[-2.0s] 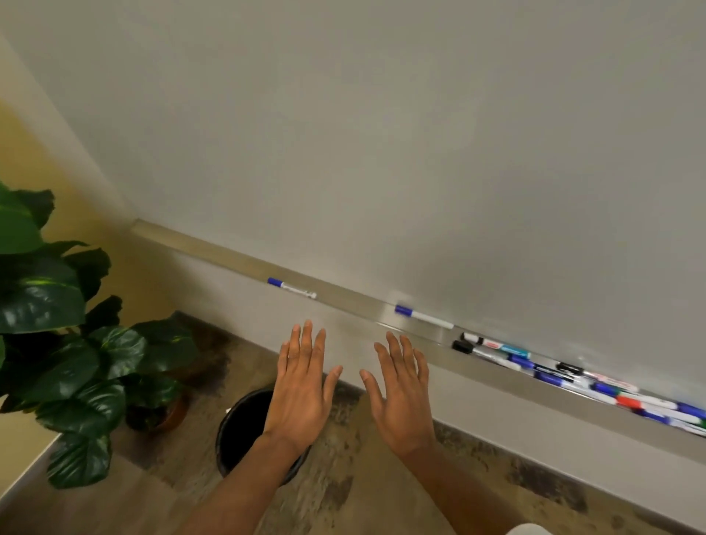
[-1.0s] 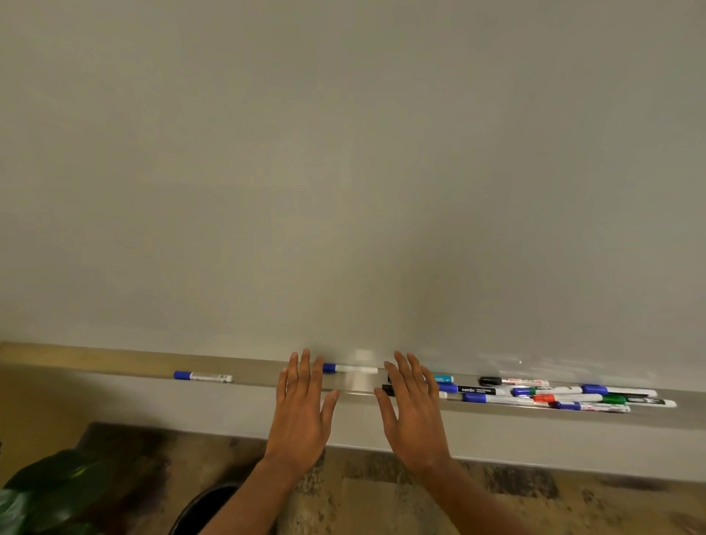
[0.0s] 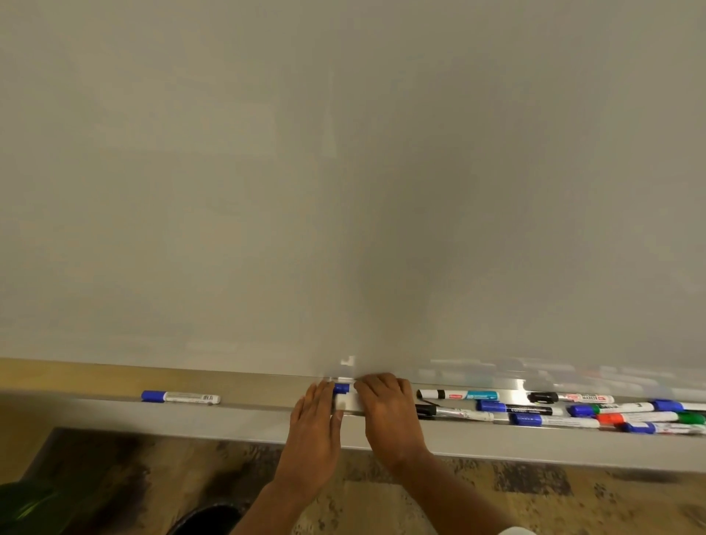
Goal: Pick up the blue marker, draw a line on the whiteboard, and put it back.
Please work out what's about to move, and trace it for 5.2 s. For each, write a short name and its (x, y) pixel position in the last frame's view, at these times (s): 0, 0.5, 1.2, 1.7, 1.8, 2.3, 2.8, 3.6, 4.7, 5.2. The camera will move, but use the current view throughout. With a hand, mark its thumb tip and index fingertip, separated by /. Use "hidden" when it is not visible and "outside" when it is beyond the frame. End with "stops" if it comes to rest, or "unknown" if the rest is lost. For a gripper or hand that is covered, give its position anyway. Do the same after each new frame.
white marker with blue cap: (362, 389) (347, 378) (487, 371) outside outside hidden hidden hidden hidden hidden
left hand: (339, 406)/(326, 374) (319, 379)/(311, 358) (468, 286)/(502, 290) outside unknown
right hand: (366, 420)/(356, 393) (353, 387)/(348, 371) (507, 315)/(453, 368) unknown

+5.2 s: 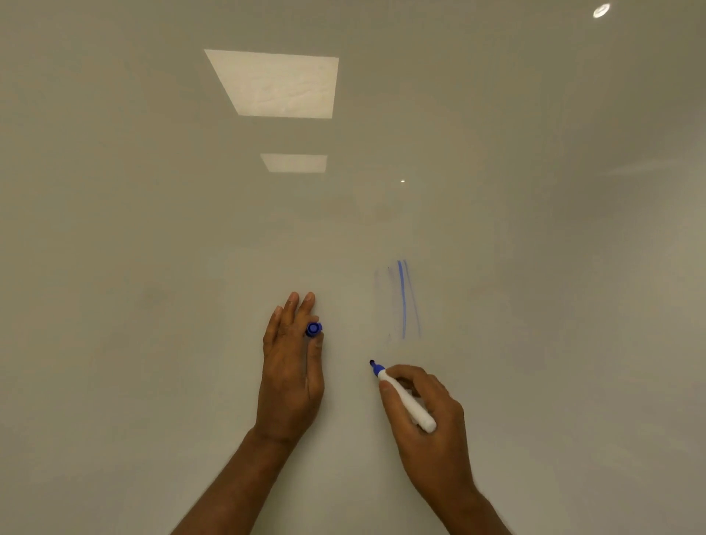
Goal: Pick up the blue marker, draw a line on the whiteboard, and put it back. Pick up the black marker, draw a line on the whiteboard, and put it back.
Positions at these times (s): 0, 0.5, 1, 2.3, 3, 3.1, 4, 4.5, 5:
white marker with blue cap: (405, 399) (379, 417) (369, 426) outside outside outside outside outside outside
left hand: (315, 334)/(307, 298) (307, 364)/(316, 344) (338, 397)/(354, 378) outside outside outside unknown
right hand: (384, 386)/(385, 376) (393, 424)/(369, 398) (396, 429)/(377, 413) outside outside outside unknown

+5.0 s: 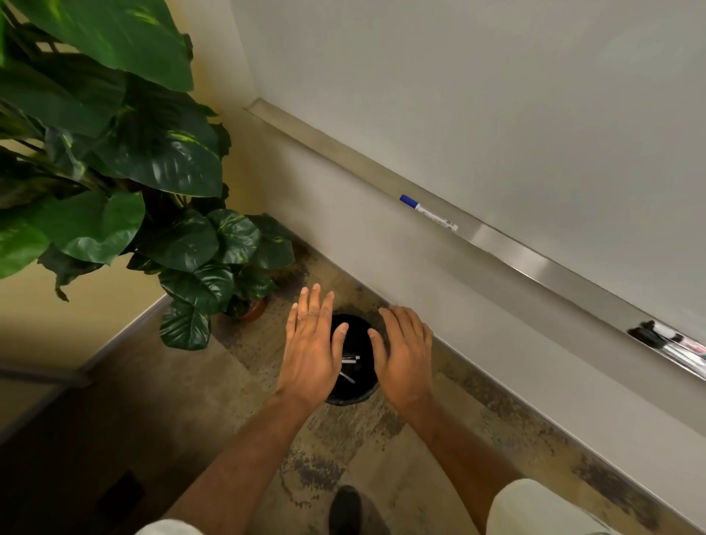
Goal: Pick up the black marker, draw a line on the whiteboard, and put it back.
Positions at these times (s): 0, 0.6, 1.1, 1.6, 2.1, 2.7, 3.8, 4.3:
silver-white marker with black cap: (673, 352) (673, 352) (673, 352) (673, 352) (673, 352) (673, 352) (681, 333) outside
left hand: (341, 324)/(327, 293) (505, 321)/(481, 266) outside outside outside (673, 354)/(670, 315) (683, 319)/(679, 294) outside
right hand: (377, 330)/(384, 315) (541, 337)/(556, 305) outside outside outside (672, 383)/(683, 351) (697, 333)/(698, 320) outside

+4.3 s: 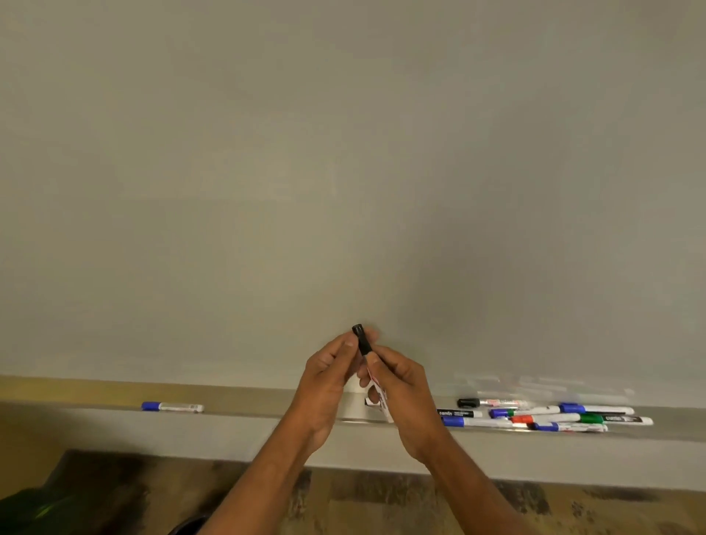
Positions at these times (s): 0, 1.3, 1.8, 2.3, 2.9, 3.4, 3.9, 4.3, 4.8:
silver-white marker with black cap: (374, 375) (492, 306) (617, 87) outside outside outside outside outside outside
left hand: (353, 338)/(376, 335) (419, 91)/(455, 113) outside outside outside outside outside outside outside
right hand: (371, 357)/(355, 354) (502, 199)/(447, 288) outside outside outside outside outside outside outside

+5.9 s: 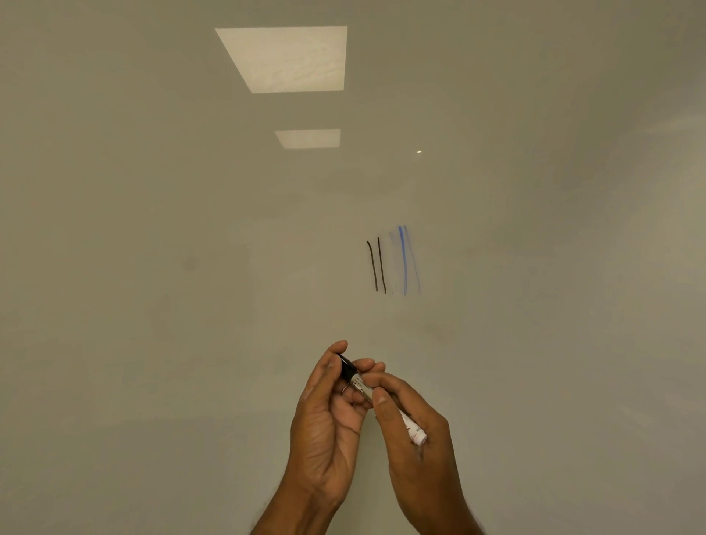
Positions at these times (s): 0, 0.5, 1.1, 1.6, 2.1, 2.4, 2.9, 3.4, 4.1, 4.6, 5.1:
silver-white marker with black cap: (383, 400) (387, 428) outside outside outside outside outside outside stops
left hand: (337, 362)/(349, 346) (336, 389)/(352, 372) outside outside outside outside outside outside outside outside outside
right hand: (378, 396)/(361, 381) (386, 436)/(384, 430) outside outside outside outside outside outside outside outside outside

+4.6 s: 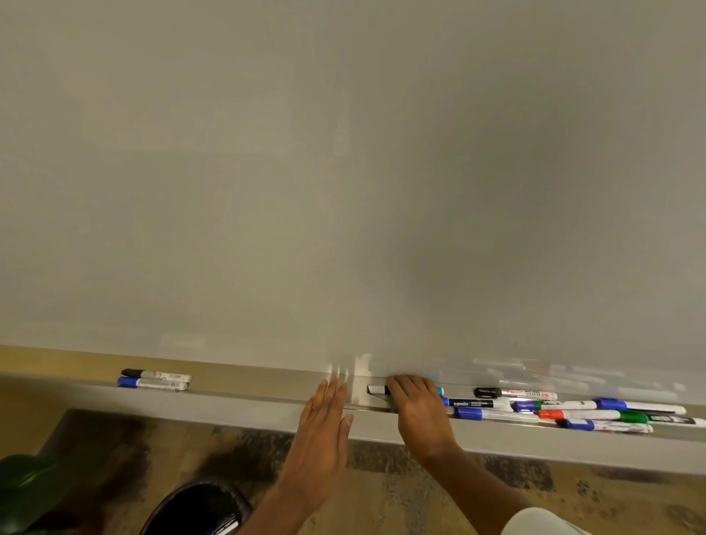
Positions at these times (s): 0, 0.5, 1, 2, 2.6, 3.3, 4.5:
teal and white marker with black tip: (405, 390) (374, 358) (386, 314) hidden hidden hidden hidden
left hand: (350, 414)/(343, 377) (337, 349)/(339, 331) (350, 234)/(374, 234) unknown
right hand: (395, 425)/(388, 391) (377, 361)/(367, 344) (380, 280)/(354, 278) unknown

